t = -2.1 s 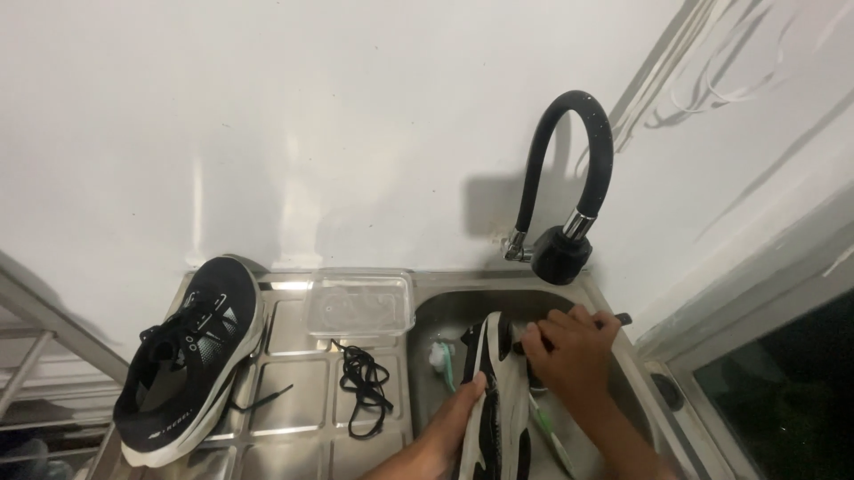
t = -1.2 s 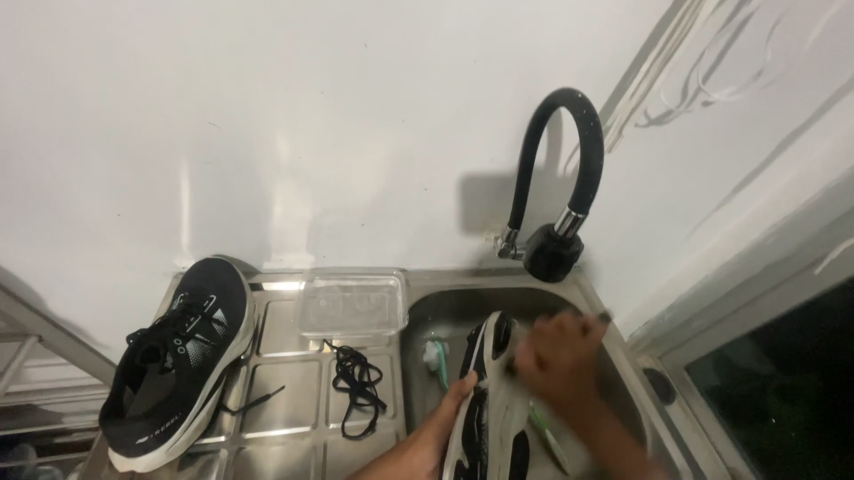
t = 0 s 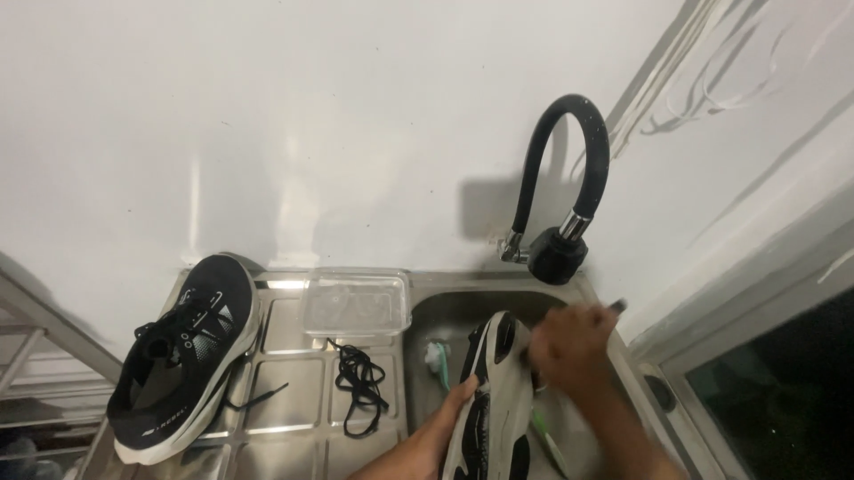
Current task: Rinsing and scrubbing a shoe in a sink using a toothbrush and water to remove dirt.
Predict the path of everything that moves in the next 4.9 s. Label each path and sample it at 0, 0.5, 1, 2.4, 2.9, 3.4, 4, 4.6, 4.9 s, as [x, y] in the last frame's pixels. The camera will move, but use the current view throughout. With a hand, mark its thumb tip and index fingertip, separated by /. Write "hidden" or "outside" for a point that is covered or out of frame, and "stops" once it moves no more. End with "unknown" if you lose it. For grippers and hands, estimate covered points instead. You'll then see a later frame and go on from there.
black running shoe with white sole: [496, 404] [487, 401] [487, 398] [494, 407] [487, 406] [483, 405] [480, 404] [486, 400] [500, 369]
black toothbrush: [576, 339] [550, 375] [558, 351] [575, 324] [576, 327] [566, 348] [562, 357] [550, 329] [568, 302]
left hand: [477, 368]/[507, 387] [473, 366]/[510, 385] [473, 358]/[509, 375] outside/[466, 377] unknown
right hand: [545, 330]/[549, 338] [530, 363]/[528, 369] [519, 349]/[527, 354] [538, 321]/[542, 335] [533, 341]/[547, 342] [533, 362]/[543, 359] [536, 355]/[543, 367] [567, 311]/[527, 322] [602, 288]/[548, 326]

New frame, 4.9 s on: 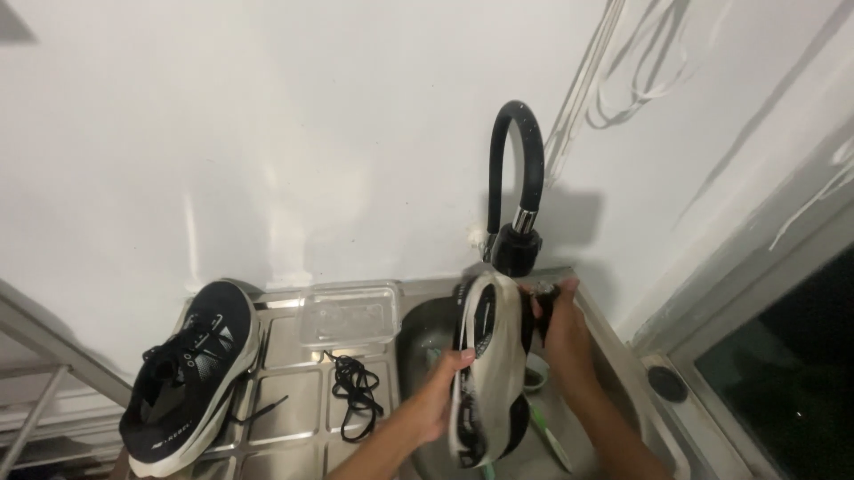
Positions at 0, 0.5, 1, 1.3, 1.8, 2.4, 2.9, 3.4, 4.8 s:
black running shoe with white sole: [491, 367] [482, 399] [465, 378] [481, 366] [501, 415] [475, 380] [473, 381] [466, 383] [465, 385]
black toothbrush: [547, 296] [532, 376] [531, 366] [555, 370] [540, 336] [530, 353] [520, 374] [530, 338] [526, 385]
left hand: [467, 353]/[495, 360] [452, 345]/[485, 355] [417, 327]/[427, 322] [412, 326]/[455, 326] [481, 397]/[479, 400] [455, 358]/[476, 383] [453, 361]/[474, 379] [452, 363]/[466, 383] [451, 366]/[459, 373]
right hand: [576, 279]/[532, 321] [525, 343]/[507, 358] [504, 371]/[516, 366] [522, 386]/[529, 358] [536, 386]/[530, 345] [520, 362]/[507, 357] [507, 369]/[508, 376] [499, 360]/[501, 363] [491, 388]/[499, 387]

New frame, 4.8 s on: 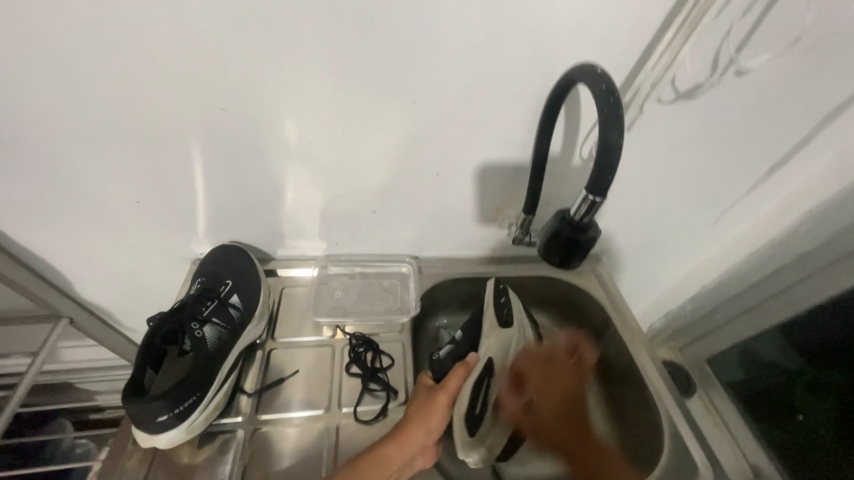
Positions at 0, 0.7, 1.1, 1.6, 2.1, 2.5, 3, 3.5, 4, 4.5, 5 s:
black toothbrush: [552, 376] [561, 373] [575, 359] [587, 358] [575, 376] [580, 353] [581, 357] [566, 392] [562, 404] [583, 347] [562, 379]
left hand: [474, 351]/[479, 356] [475, 351]/[464, 366] [475, 351]/[471, 359] [480, 355]/[483, 363] [478, 354]/[474, 365] [476, 352]/[472, 360] [474, 351]/[465, 361] [475, 351]/[471, 362] [479, 357]/[482, 367] [474, 352]/[476, 361] [474, 350]/[473, 361]
right hand: [513, 376]/[522, 376] [521, 381]/[529, 388] [527, 382]/[536, 391] [538, 386]/[548, 389] [534, 391]/[535, 394] [533, 367]/[540, 376] [539, 369]/[543, 375] [530, 395]/[540, 403] [528, 414]/[533, 415] [547, 353]/[550, 363] [524, 386]/[530, 391]

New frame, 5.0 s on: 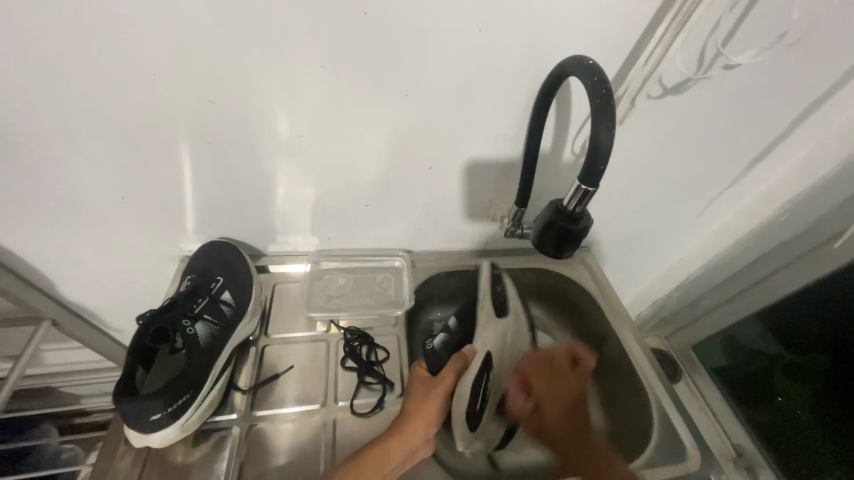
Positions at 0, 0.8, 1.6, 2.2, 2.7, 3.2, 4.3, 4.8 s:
black running shoe with white sole: [486, 357] [491, 368] [489, 368] [488, 364] [485, 355] [490, 355] [503, 323] [494, 328]
black toothbrush: [556, 372] [555, 370] [562, 335] [562, 332] [575, 341] [547, 393] [552, 283] [540, 293]
left hand: [470, 345]/[469, 357] [477, 354]/[483, 365] [480, 353]/[480, 354] [475, 351]/[479, 359] [468, 342]/[458, 350] [470, 341]/[449, 354] [473, 327]/[478, 337] [491, 329]/[459, 316]
right hand: [519, 380]/[525, 384] [524, 366]/[528, 369] [532, 324]/[532, 337] [532, 323]/[529, 340] [527, 351]/[529, 355] [525, 374]/[534, 386] [541, 289]/[519, 282] [526, 291]/[523, 270]

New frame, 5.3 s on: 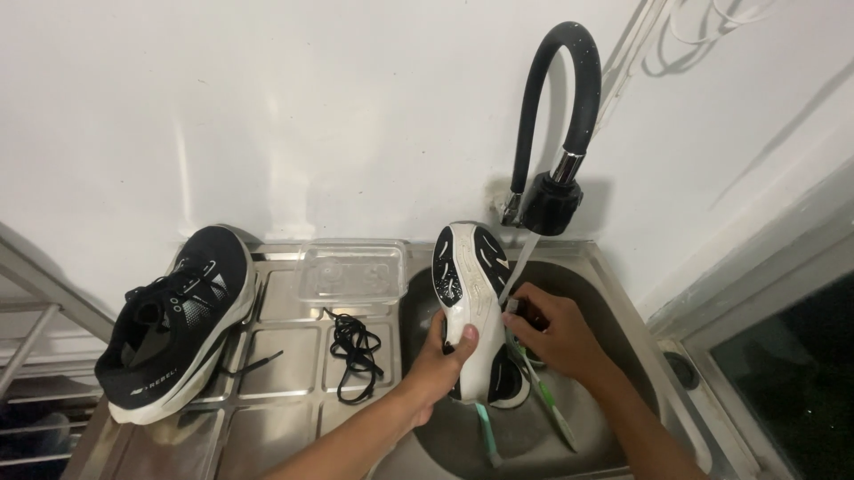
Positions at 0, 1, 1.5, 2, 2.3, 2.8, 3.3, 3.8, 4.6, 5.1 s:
black running shoe with white sole: [474, 313] [497, 336] [487, 331] [490, 367] [491, 397] [472, 384] [477, 400] [492, 432] [499, 430] [503, 435]
black toothbrush: [523, 311] [558, 346] [555, 320] [569, 272] [511, 267] [422, 258] [481, 279] [577, 388] [560, 450] [553, 464]
left hand: [473, 321]/[446, 306] [473, 311]/[468, 304] [491, 383]/[460, 302] [462, 418]/[462, 334] [458, 432]/[479, 357] [447, 429]/[475, 347] [455, 434]/[482, 359] outside/[490, 385] outside/[500, 392] outside/[501, 391]
right hand: [505, 318]/[510, 319] [532, 279]/[540, 286] [532, 302]/[535, 316] [543, 238]/[522, 245] [523, 247]/[523, 256] [414, 263]/[405, 265] [461, 283]/[458, 286] [529, 391]/[540, 412] [521, 431]/[524, 456] [507, 446]/[509, 457]

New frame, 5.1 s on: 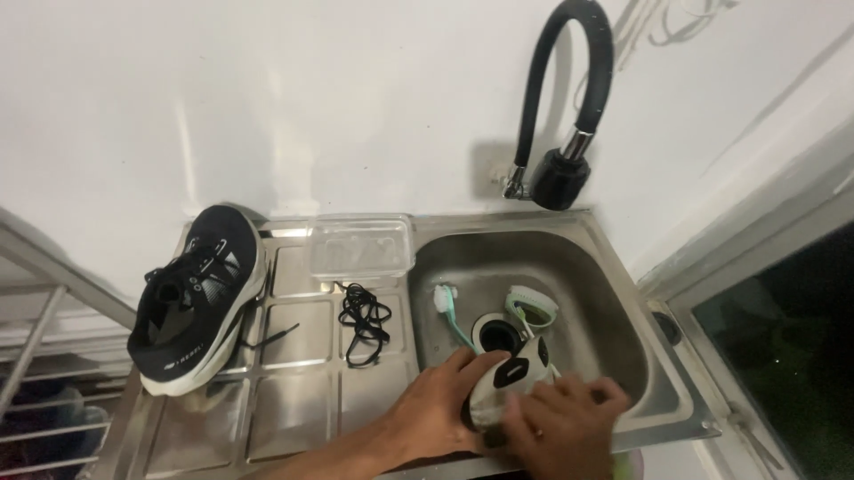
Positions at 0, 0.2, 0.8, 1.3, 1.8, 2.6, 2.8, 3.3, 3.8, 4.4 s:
black running shoe with white sole: [508, 391] [506, 398] [495, 397] [502, 392] [474, 355] [493, 330] [492, 329] [456, 317] [464, 336] [455, 339]
black toothbrush: [554, 413] [585, 376] [563, 376] [582, 357] [526, 343] [590, 259] [588, 272] [542, 327] [544, 404] [543, 394]
left hand: [497, 441]/[505, 352] [515, 448]/[507, 350] [508, 443]/[503, 348] [503, 442]/[503, 345] [486, 386]/[498, 308] [515, 340]/[508, 274] [516, 342]/[511, 272] [463, 274]/[453, 240] [439, 270]/[453, 262] [422, 273]/[440, 283]
right hand: [512, 399]/[514, 409] [547, 364]/[556, 378] [530, 351]/[533, 375] [542, 350]/[556, 361] [522, 336]/[520, 368] [538, 266]/[553, 270] [549, 271]/[549, 282] [529, 334]/[528, 342] [507, 373]/[500, 374] [547, 357]/[555, 352]

